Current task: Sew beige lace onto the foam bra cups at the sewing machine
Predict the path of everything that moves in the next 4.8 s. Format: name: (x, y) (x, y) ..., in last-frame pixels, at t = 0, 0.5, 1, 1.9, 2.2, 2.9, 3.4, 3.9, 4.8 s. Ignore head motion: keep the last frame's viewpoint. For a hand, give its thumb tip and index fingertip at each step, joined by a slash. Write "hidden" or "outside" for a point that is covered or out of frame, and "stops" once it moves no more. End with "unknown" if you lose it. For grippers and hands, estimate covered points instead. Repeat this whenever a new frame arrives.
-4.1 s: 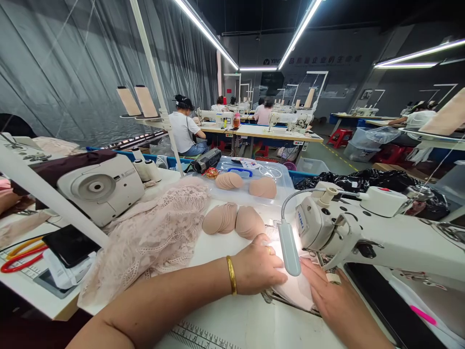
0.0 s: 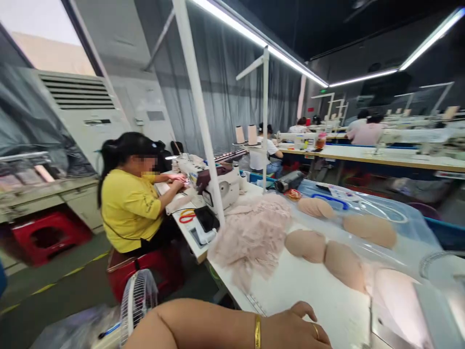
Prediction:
beige lace piece: hidden (240, 263) outside outside (337, 346) outside (332, 265) (354, 286) (354, 285)
beige foam bra cup: hidden hidden hidden (341, 261) (341, 262) outside (361, 307) (396, 332) (400, 335)
left hand: outside (253, 239)/(254, 238) (307, 347)/outside (341, 278)/(344, 259) (335, 251)/(340, 255) (326, 340)/(322, 322) (334, 294)/(334, 298) (372, 338)/(374, 340) outside/(377, 342)

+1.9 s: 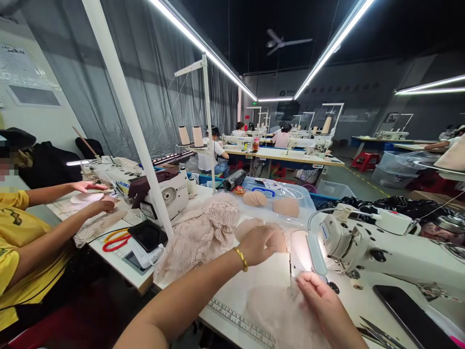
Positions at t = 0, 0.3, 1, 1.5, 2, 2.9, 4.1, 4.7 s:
beige lace piece: (280, 315) (277, 306) (313, 337) (269, 244) (284, 254) (284, 254) (288, 247) (284, 245)
beige foam bra cup: (275, 239) (275, 240) (285, 318) (288, 267) (306, 273) (309, 272) (308, 263) (308, 267)
left hand: (276, 252)/(277, 237) (271, 233)/(274, 235) (270, 306)/(267, 293) (273, 266)/(272, 269) (296, 286)/(296, 287) (307, 288)/(298, 287) (309, 282)/(302, 277) (296, 263)/(300, 265)
right hand: (299, 275)/(299, 291) (301, 272)/(301, 289) (303, 288)/(302, 294) (312, 291)/(303, 284) (329, 293)/(311, 285) (331, 298)/(315, 290) (329, 294)/(314, 283) (330, 293)/(317, 285)

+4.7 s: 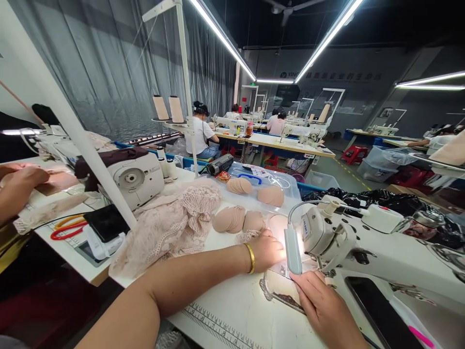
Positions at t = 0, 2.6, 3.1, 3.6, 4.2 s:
beige foam bra cup: (283, 262) (278, 230) stops
beige lace piece: hidden (248, 301) (261, 300) (292, 329) (291, 320)
beige foam bra cup: hidden (270, 327) (277, 323) (293, 324) (291, 289)
left hand: (272, 256)/(276, 258) (260, 286)/(269, 291) (275, 285)/(275, 286) outside (279, 313)/(284, 326)

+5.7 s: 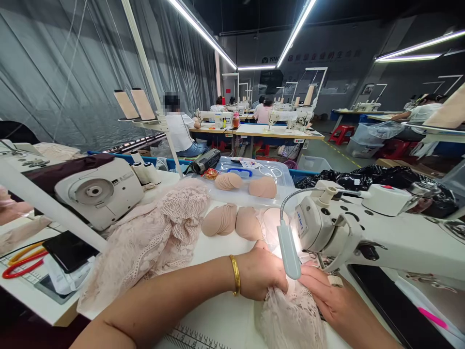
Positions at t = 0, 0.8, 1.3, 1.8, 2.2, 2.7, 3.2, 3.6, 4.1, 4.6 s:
beige lace piece: (291, 315) (286, 309) (288, 300) (286, 294) (288, 283) (299, 286) (299, 288) (298, 288) (297, 289) (298, 283)
beige foam bra cup: (288, 286) (288, 280) (288, 279) (286, 278) (286, 278) (282, 287) (287, 285) (288, 282) (288, 282) (288, 277)
left hand: (263, 284)/(281, 296) (257, 273)/(268, 274) (256, 272)/(270, 276) (262, 278)/(277, 276) (279, 305)/(278, 281) (269, 299)/(269, 284) (266, 275)/(275, 284) (266, 273)/(269, 277) stops
right hand: (311, 286)/(296, 283) (313, 291)/(302, 296) (315, 277)/(306, 272) (312, 293)/(299, 277) (308, 288)/(294, 284) (321, 286)/(307, 277) (308, 283)/(295, 265) (305, 281)/(295, 263) (308, 283)/(296, 263) (318, 287)/(302, 270)

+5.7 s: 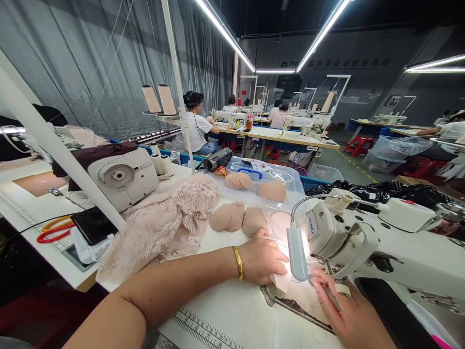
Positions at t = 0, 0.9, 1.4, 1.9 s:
beige lace piece: (299, 282) (294, 278) (287, 258) (279, 240)
beige foam bra cup: (288, 273) (287, 264) (285, 252) (283, 240)
left hand: (277, 277)/(276, 272) (282, 295)/(273, 292) (283, 273)/(275, 272) (281, 209)/(277, 206)
right hand: (318, 289)/(311, 276) (308, 298)/(298, 298) (305, 287)/(297, 269) (307, 286)/(299, 271)

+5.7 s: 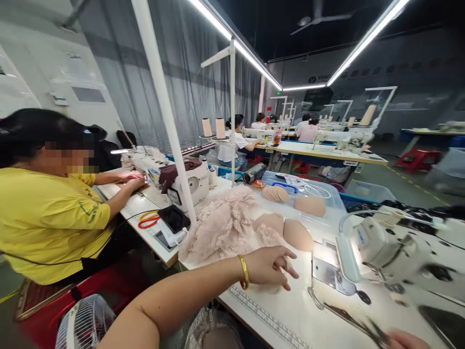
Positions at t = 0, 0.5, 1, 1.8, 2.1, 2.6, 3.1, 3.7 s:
dark metal scissors: hidden (310, 303) outside stops
beige lace piece: (272, 244) (281, 253) (292, 265) (318, 325) (313, 327) (305, 312) (309, 325) outside
beige foam bra cup: hidden hidden hidden hidden hidden (269, 223) (311, 283) (301, 325)
left hand: (286, 285)/(296, 261) (291, 311)/(306, 270) (283, 275)/(284, 273) (328, 295)/(301, 282) (320, 298)/(298, 283) (268, 222)/(268, 222) (300, 269)/(301, 262) (329, 343)/(323, 308)

